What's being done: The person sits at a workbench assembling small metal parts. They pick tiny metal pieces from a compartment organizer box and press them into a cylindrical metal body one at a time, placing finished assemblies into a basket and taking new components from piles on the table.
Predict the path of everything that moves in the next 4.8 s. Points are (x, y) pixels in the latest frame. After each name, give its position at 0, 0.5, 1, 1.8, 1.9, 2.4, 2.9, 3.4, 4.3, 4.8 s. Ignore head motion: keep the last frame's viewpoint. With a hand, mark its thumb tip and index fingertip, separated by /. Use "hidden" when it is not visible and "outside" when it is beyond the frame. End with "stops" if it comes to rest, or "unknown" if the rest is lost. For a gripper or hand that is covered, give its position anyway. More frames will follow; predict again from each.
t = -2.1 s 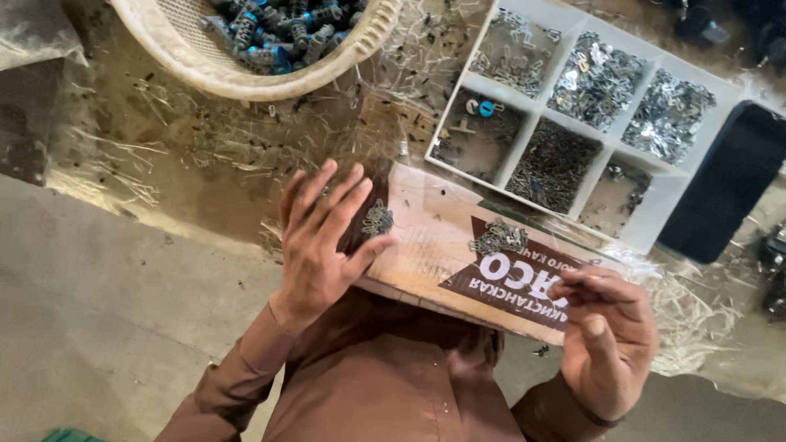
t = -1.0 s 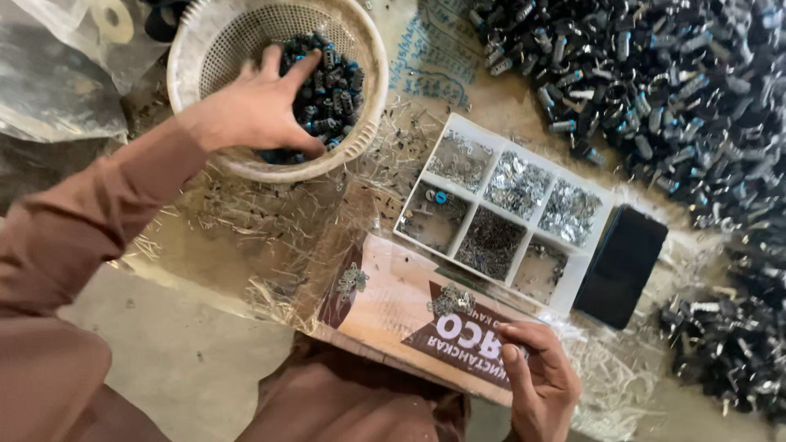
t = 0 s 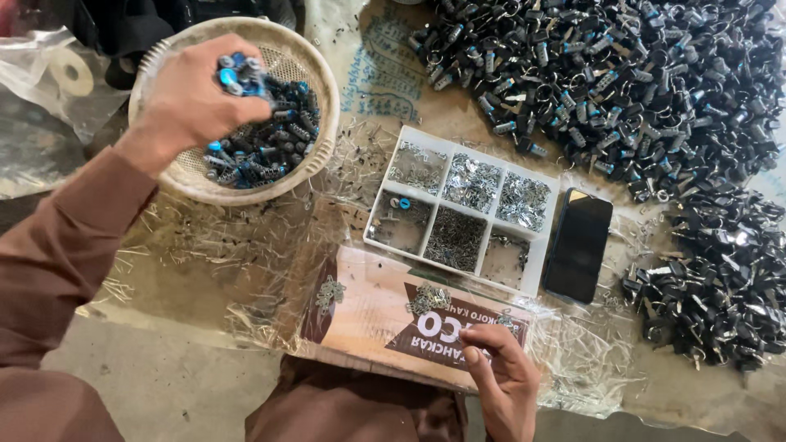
handful of blue-capped lock cylinders: (241, 76) (419, 211) (422, 218) (406, 217) stops
single grey lock cylinder: hidden hidden hidden hidden hidden (443, 298) (439, 251) (452, 251) hidden hidden
left hand: (270, 108)/(263, 68) (413, 230)/(435, 193) (407, 250)/(423, 217) (413, 241)/(427, 222) (441, 290)/(455, 267) (459, 307)/(472, 271) (453, 265)/(455, 225) (457, 267)/(457, 229) (454, 275)/(462, 241) (451, 269)/(455, 233)
right hand: (469, 351)/(468, 336) (463, 349)/(462, 335) (462, 351)/(461, 337) (478, 336)/(486, 321) (480, 331)/(491, 312) (469, 305)/(479, 279) (486, 256)/(497, 244) (472, 255)/(473, 252) (469, 265)/(476, 262) (477, 239)/(485, 234)

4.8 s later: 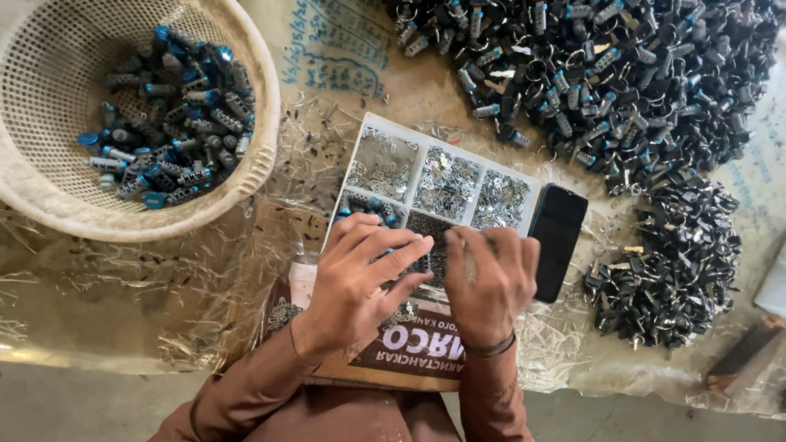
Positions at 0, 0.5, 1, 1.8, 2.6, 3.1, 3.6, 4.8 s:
right hand: (447, 234)/(455, 229) (444, 246)/(453, 238) (447, 246)/(454, 238) (436, 274)/(438, 268) (442, 283)/(448, 274) (449, 260)/(466, 244) (449, 254)/(453, 246) (430, 271)/(444, 271)

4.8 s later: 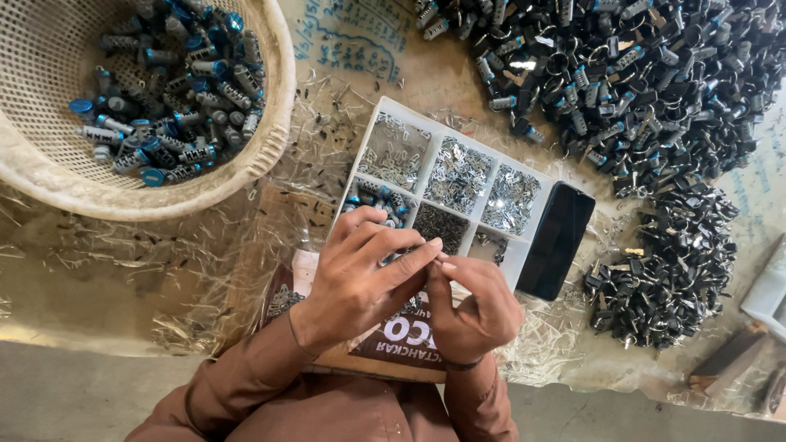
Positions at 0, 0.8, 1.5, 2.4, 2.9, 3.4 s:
right hand: (434, 264)/(450, 265) (446, 264)/(466, 262) (448, 266)/(473, 259) (466, 250)/(473, 242) (448, 267)/(448, 260) (441, 266)/(442, 262)

